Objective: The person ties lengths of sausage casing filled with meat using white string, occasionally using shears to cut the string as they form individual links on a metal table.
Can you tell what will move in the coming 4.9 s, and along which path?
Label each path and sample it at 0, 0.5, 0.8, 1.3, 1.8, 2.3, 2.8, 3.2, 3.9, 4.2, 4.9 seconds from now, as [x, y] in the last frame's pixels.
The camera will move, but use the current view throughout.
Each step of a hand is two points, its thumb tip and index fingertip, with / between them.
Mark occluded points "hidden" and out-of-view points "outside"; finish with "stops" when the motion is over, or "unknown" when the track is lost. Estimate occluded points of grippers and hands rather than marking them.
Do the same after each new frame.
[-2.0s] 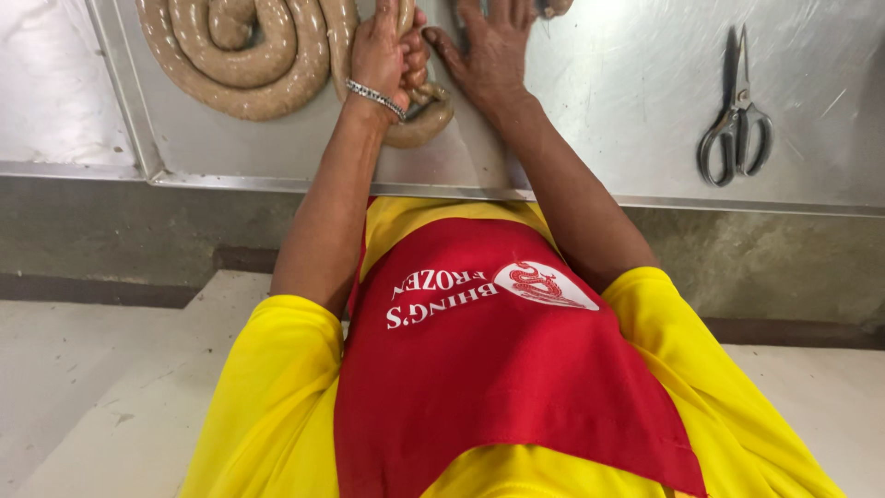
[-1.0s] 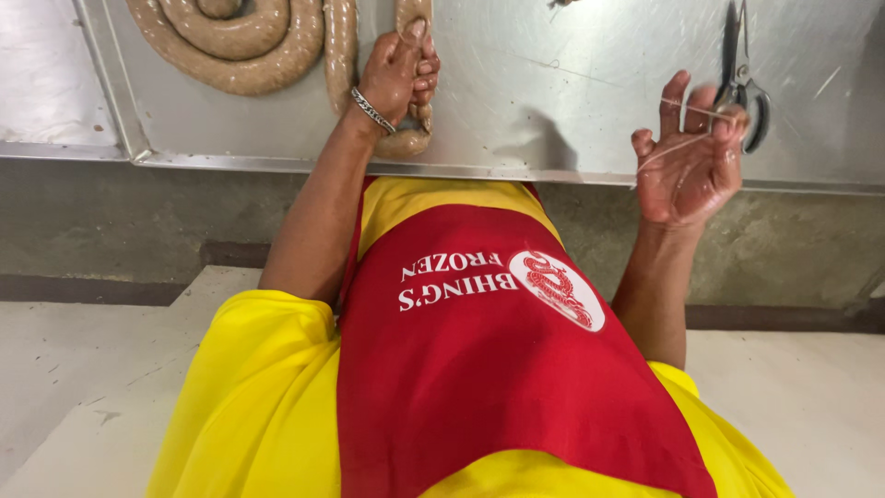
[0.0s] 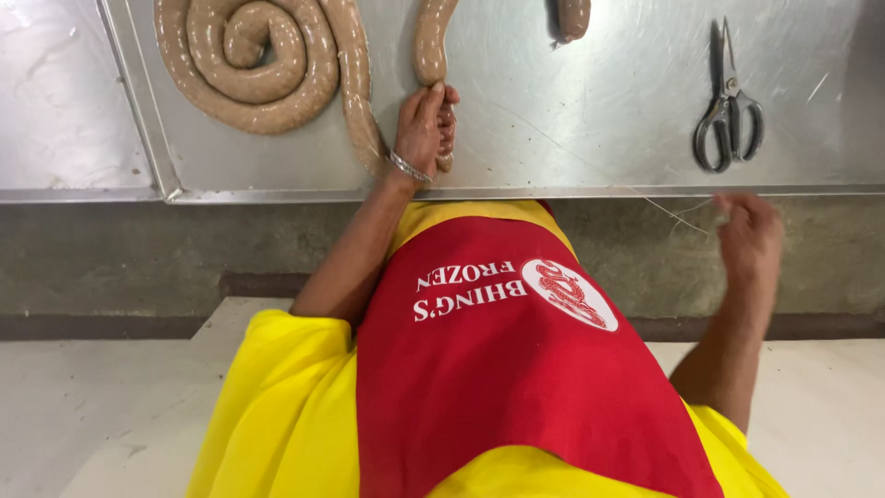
long coiled sausage: [355, 76] [361, 71] [370, 84] [367, 74] [359, 81] [371, 94] [344, 109] [356, 94] [356, 89] [370, 98] [351, 110]
white string: [650, 201] [486, 109] [550, 154] [659, 230] [525, 151] [477, 124] [462, 168] [666, 204] [533, 163] [450, 108] [657, 169]
left hand: [439, 87]/[450, 106] [437, 94]/[443, 116] [441, 97]/[448, 114] [440, 97]/[437, 111] [449, 110]/[459, 132] [430, 100]/[457, 130] [461, 77]/[471, 109] [462, 112]/[465, 111] [467, 132]/[464, 136] [464, 129]/[460, 132] [457, 108]/[463, 110]

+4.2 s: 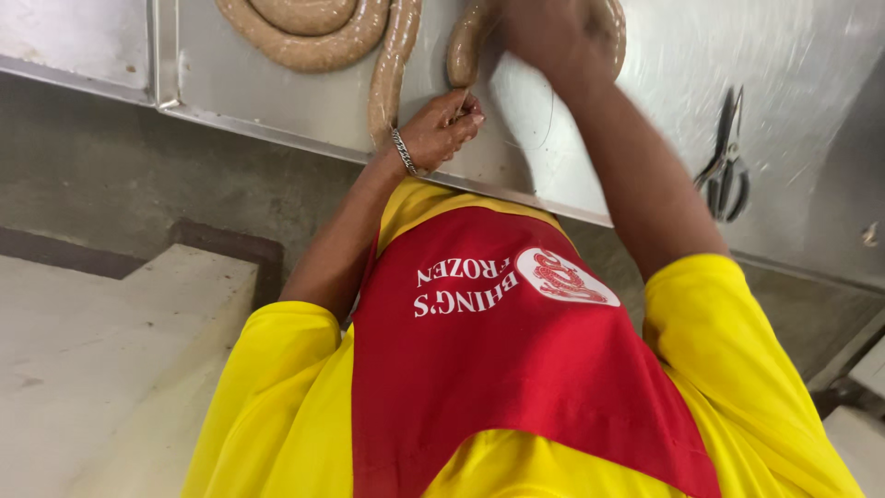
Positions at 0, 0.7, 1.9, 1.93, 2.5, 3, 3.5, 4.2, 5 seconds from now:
long coiled sausage: [391, 62] [369, 73] [361, 37] [361, 33] [416, 19] [407, 40] [393, 48] [345, 44] [345, 44]
black-handled shears: [730, 155] [730, 155] [730, 155] [730, 155] [730, 155] [680, 123] [528, 109] [739, 145] [688, 166]
white string: [467, 94] [661, 192] [653, 283] [652, 284] [624, 228] [509, 154] [466, 85] [510, 116] [502, 111]
left hand: [479, 117]/[474, 120] [476, 95]/[481, 98] [507, 80]/[491, 82] [511, 80]/[490, 85] [502, 77]/[505, 92] [470, 88]/[473, 99] [458, 90]/[461, 103] [491, 105]/[503, 109] [489, 115]/[499, 127]
right hand: [498, 44]/outside [696, 243]/[683, 239] [780, 380]/[776, 383] [780, 378]/[775, 382] [748, 233]/[784, 225] [650, 151]/[683, 134] [517, 148]/[547, 117] [710, 172]/[739, 161] [521, 118]/[501, 94]

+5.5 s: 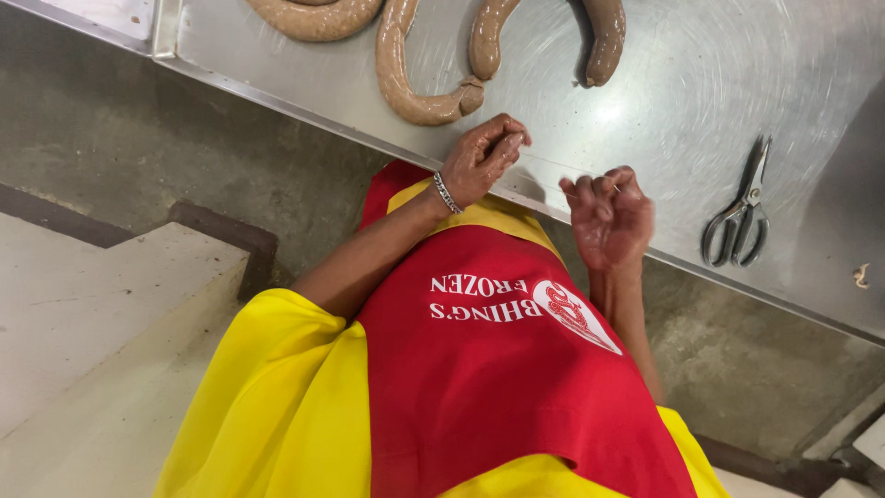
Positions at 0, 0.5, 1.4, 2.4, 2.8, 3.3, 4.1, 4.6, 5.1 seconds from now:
long coiled sausage: [391, 58] [391, 58] [459, 82] [509, 66] [460, 70] [425, 70] [447, 95] [441, 93] [450, 101]
white string: [550, 162] [750, 80] hidden [702, 268] stops
left hand: [522, 138]/[528, 145] [488, 142]/[499, 126] [409, 115]/[404, 68] [502, 172]/[513, 142] [486, 207]/[482, 179] [427, 193]/[416, 150] [476, 207]/[481, 182] [476, 213]/[453, 173] [487, 205]/[467, 191]
right hand: [596, 184]/[598, 181] [734, 97]/[776, 80] [632, 91]/[681, 54] [517, 196]/[549, 164] [493, 187]/[509, 186] [514, 178]/[530, 190] [488, 190]/[499, 191] [509, 184]/[526, 199] [494, 205]/[515, 188]

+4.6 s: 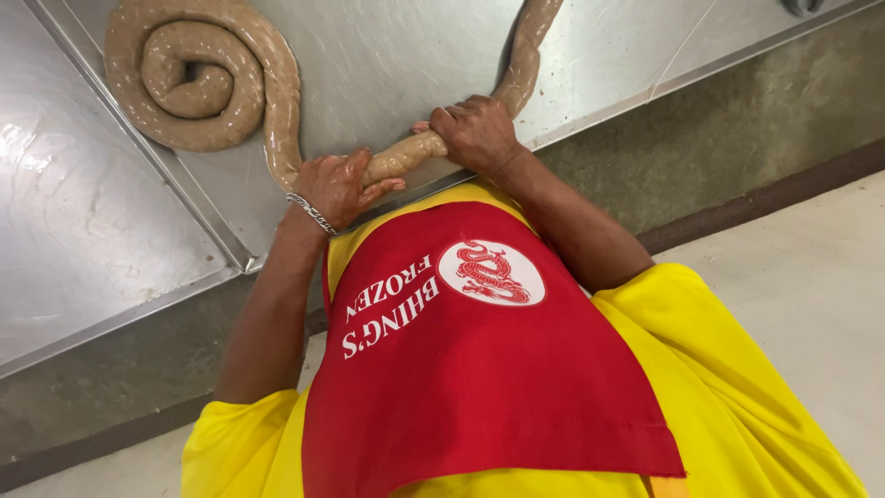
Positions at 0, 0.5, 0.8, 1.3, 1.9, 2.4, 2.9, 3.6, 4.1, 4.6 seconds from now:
long coiled sausage: [282, 125] [292, 125] [288, 121] [288, 120] [291, 113] [273, 113] [264, 142] [293, 88] [277, 93] [277, 102]
white string: [680, 48] [680, 48] [680, 48] [680, 48] [680, 48] [682, 18] outside [723, 71] [679, 45] [644, 25]
left hand: [403, 189]/[362, 170] [416, 169]/[394, 169] [409, 173]/[386, 150] [426, 178]/[388, 163] [401, 156]/[386, 145] [427, 149]/[420, 92] [439, 137]/[430, 113] [358, 93]/[395, 107] [336, 93]/[375, 96] [332, 75]/[369, 98]
right hand: [417, 135]/[446, 133] [407, 171]/[407, 144] [401, 144]/[416, 140] [429, 131]/[454, 123] [399, 154]/[405, 130] outside outside outside outside outside

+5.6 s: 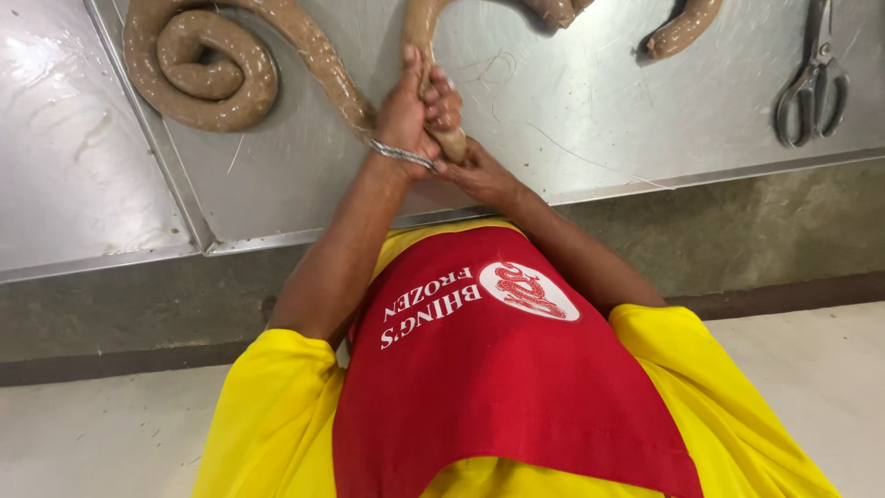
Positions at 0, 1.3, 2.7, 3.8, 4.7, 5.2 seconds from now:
long coiled sausage: [332, 76] [313, 96] [303, 76] [321, 93] [315, 95] [306, 97]
white string: [546, 136] [433, 130] [579, 234] [675, 95] [584, 206] [498, 150]
left hand: [406, 52]/[435, 85] [355, 76]/[380, 120] [373, 99]/[369, 116] [400, 140]/[405, 156] [385, 111]/[388, 126] [374, 125]/[383, 138]
right hand: [435, 165]/[426, 135] [449, 159]/[458, 159] [682, 255]/[687, 259] [456, 67]/outside [681, 274]/[683, 275] [655, 173]/[694, 143]

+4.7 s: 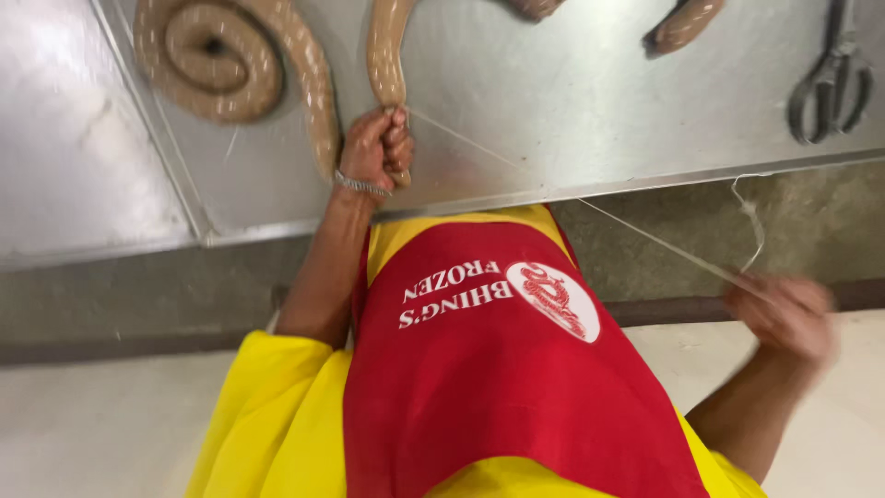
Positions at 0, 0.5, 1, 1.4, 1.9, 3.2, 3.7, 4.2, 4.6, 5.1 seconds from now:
long coiled sausage: [315, 90] [306, 91] [302, 92] [300, 106] [315, 96] [332, 100] [334, 94] [328, 88] [339, 67] [338, 86]
white string: [588, 203] [503, 146] [658, 115] [469, 107] [432, 136] [590, 206] [604, 160] [527, 51] [632, 134] [504, 168]
left hand: [386, 106]/[389, 121] [376, 120]/[384, 134] [373, 134]/[381, 146] [409, 151]/[414, 169] [388, 127]/[399, 140] [389, 113]/[397, 128] [410, 123]/[419, 142] [427, 142]/[434, 162] [387, 126]/[405, 144] [423, 105]/[430, 113]
right hand: [685, 273]/[687, 274] [661, 170]/[701, 140] [434, 53]/[428, 33] [517, 99]/outside [517, 190]/[467, 180] [681, 256]/[683, 260] [723, 190]/[723, 180] [568, 13]/outside [429, 122]/[367, 69] [592, 217]/[576, 211]

